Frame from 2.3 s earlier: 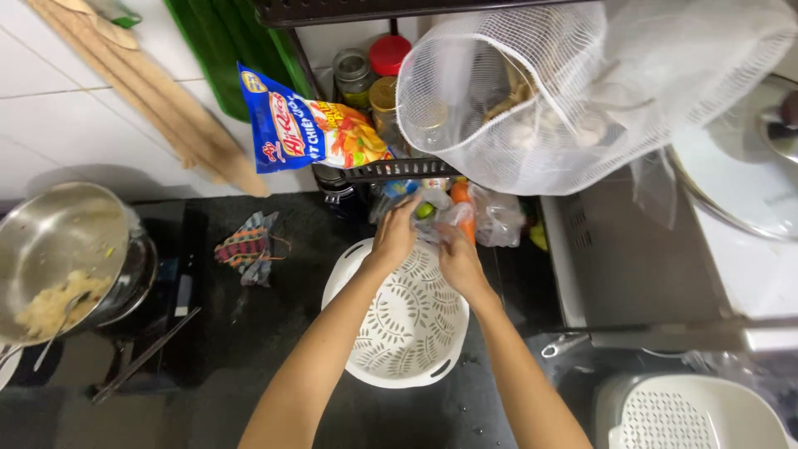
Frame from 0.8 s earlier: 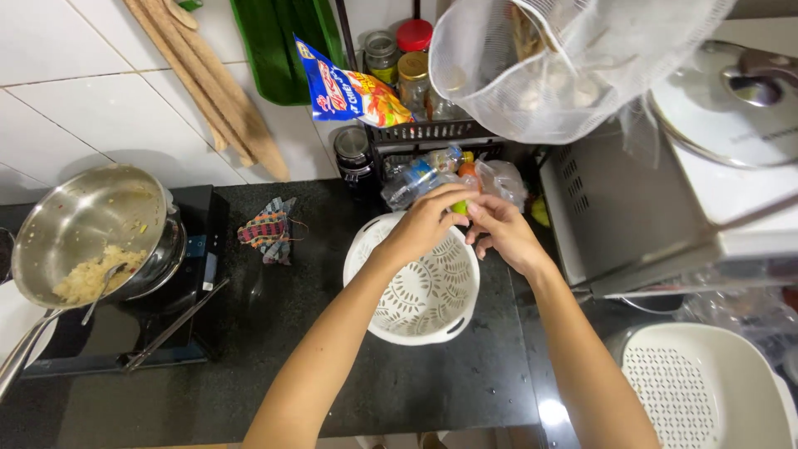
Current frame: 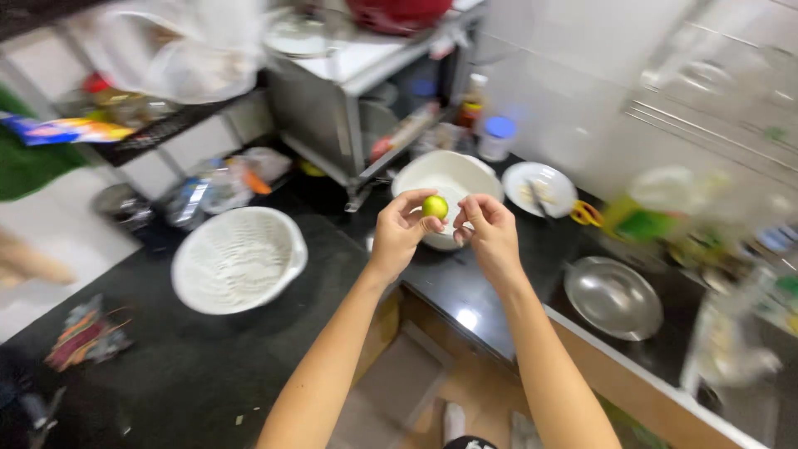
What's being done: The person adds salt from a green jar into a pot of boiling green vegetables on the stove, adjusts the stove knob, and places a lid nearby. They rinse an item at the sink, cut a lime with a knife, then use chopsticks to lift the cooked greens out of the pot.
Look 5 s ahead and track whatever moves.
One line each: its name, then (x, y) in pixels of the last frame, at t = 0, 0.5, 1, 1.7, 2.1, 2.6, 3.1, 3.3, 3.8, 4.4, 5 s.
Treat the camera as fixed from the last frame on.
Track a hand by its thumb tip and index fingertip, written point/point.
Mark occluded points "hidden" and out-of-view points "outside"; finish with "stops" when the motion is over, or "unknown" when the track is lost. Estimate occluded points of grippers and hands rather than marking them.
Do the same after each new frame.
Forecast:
green lime: (434, 207) (682, 305) (744, 321) outside outside outside outside outside outside (329, 345) (259, 362)
black-handled knife: hidden hidden hidden hidden hidden hidden outside outside outside (402, 318) (295, 362)
left hand: (438, 217)/(434, 191) (688, 310)/(677, 296) (754, 320)/(740, 313) outside outside outside outside outside outside (340, 351)/(326, 334) (261, 368)/(252, 356)
right hand: (468, 200)/(459, 206) (739, 331)/(726, 329) outside outside outside outside outside outside outside (424, 355)/(423, 349) (311, 387)/(312, 375)

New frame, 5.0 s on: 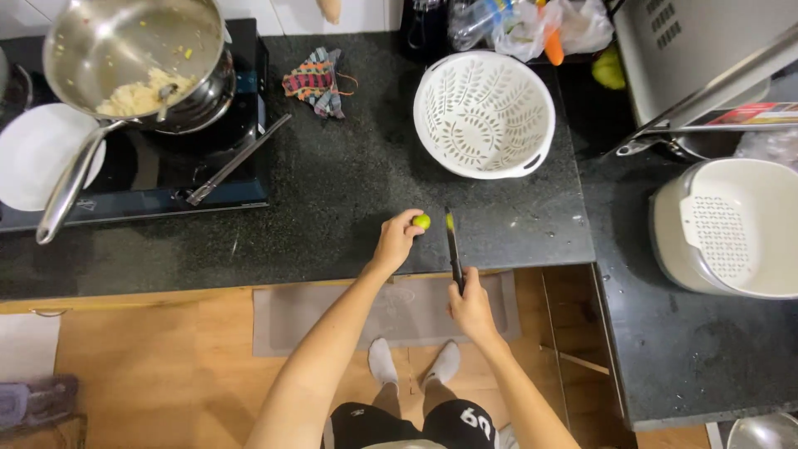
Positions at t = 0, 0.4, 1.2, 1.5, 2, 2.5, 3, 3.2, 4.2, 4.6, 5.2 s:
green lime: (421, 222) (422, 217) (418, 215) (417, 216) (418, 216) (418, 215) (417, 215) (418, 215) (417, 209) (415, 211) (414, 203)
black-handled knife: (454, 252) (431, 239) (427, 242) (426, 243) (421, 224) (420, 224) (418, 224) (419, 234) (417, 216) (414, 223) (414, 228)
left hand: (419, 228)/(420, 212) (418, 224)/(416, 211) (412, 221)/(411, 209) (409, 219)/(409, 210) (406, 218)/(408, 210) (406, 218)/(409, 211) (408, 217)/(408, 210) (409, 218)/(408, 209) (408, 206)/(407, 204) stops
right hand: (452, 283)/(457, 274) (434, 266)/(440, 258) (429, 269)/(435, 261) (427, 270)/(433, 260) (416, 245)/(424, 245) (415, 245)/(424, 247) (412, 246)/(419, 245) (413, 258)/(420, 259) (409, 232)/(415, 238) (408, 236)/(416, 243) (405, 241)/(411, 249)

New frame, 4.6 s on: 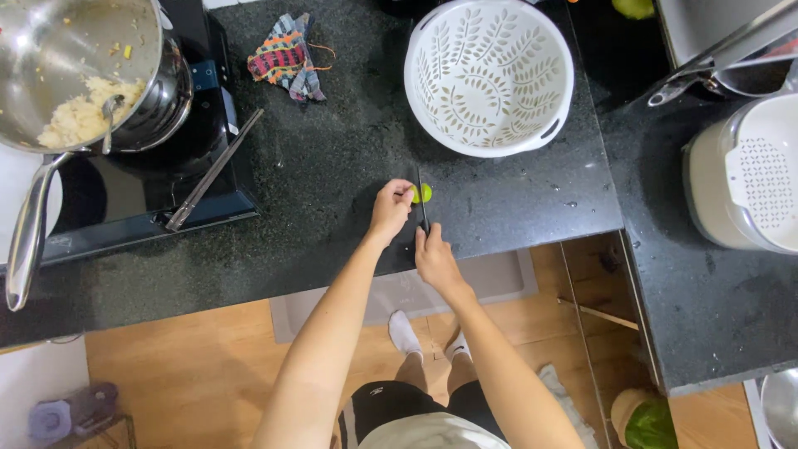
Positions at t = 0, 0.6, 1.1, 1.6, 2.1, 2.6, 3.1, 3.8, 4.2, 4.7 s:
black-handled knife: (423, 210) (423, 215) (434, 199) (474, 185) (478, 190) stops
pair of dark chopsticks: (214, 170) (214, 170) (214, 170) (214, 170) (214, 170) (214, 170) (214, 170) (225, 176) outside hidden
left hand: (412, 192)/(411, 185) (412, 190)/(409, 184) (406, 194)/(410, 183) (402, 193)/(398, 183) (381, 232)/(370, 239) outside/(166, 427) (184, 357)/(173, 339) (194, 219)/(189, 216) outside outside
right hand: (418, 228)/(427, 233) (416, 235)/(423, 241) (434, 217)/(443, 213) (474, 208)/(489, 191) (438, 216)/(431, 217) (270, 385)/(266, 380) (231, 331)/(224, 328) (235, 222)/(233, 225) outside outside

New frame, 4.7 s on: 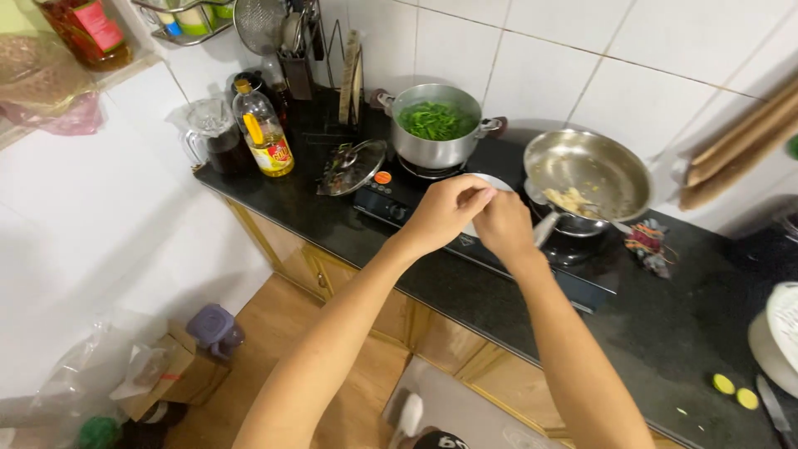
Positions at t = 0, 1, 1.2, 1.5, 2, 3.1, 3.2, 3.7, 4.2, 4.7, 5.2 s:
pair of dark chopsticks: hidden hidden (480, 205) (476, 181) (476, 179) (457, 149) (446, 153) (454, 164) (465, 156) (438, 148) (450, 172)
bunch of cooked greens: (435, 121) (435, 121) (435, 121) (435, 121) (435, 121) (435, 121) (435, 121) (426, 122) (423, 116) (416, 111) (424, 128)
left hand: (492, 195)/(492, 193) (462, 63)/(461, 69) (416, 53)/(420, 60) (370, 69)/(369, 72) (380, 105)/(376, 105) (376, 108)/(377, 110) (376, 108)/(376, 110) (376, 106)/(376, 112) (368, 96)/(372, 103) stops

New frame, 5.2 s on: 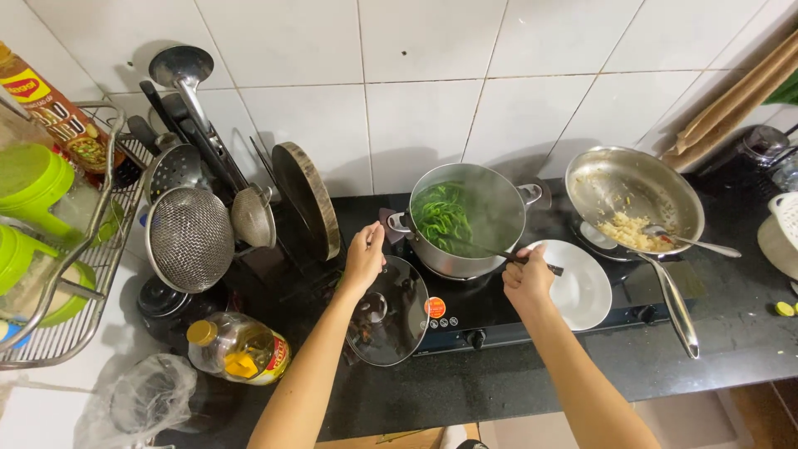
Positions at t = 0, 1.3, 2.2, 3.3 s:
pair of dark chopsticks: (509, 256) (577, 142) (587, 115) (614, 91)
bunch of cooked greens: (445, 217) (482, 130) (489, 115) (497, 97)
left hand: (381, 228)/(379, 223) (374, 234)/(365, 224) (374, 245)/(371, 235) (373, 244)/(371, 236)
right hand: (545, 243)/(524, 256) (641, 135)/(611, 151) (670, 103)/(628, 122) (706, 82)/(656, 104)

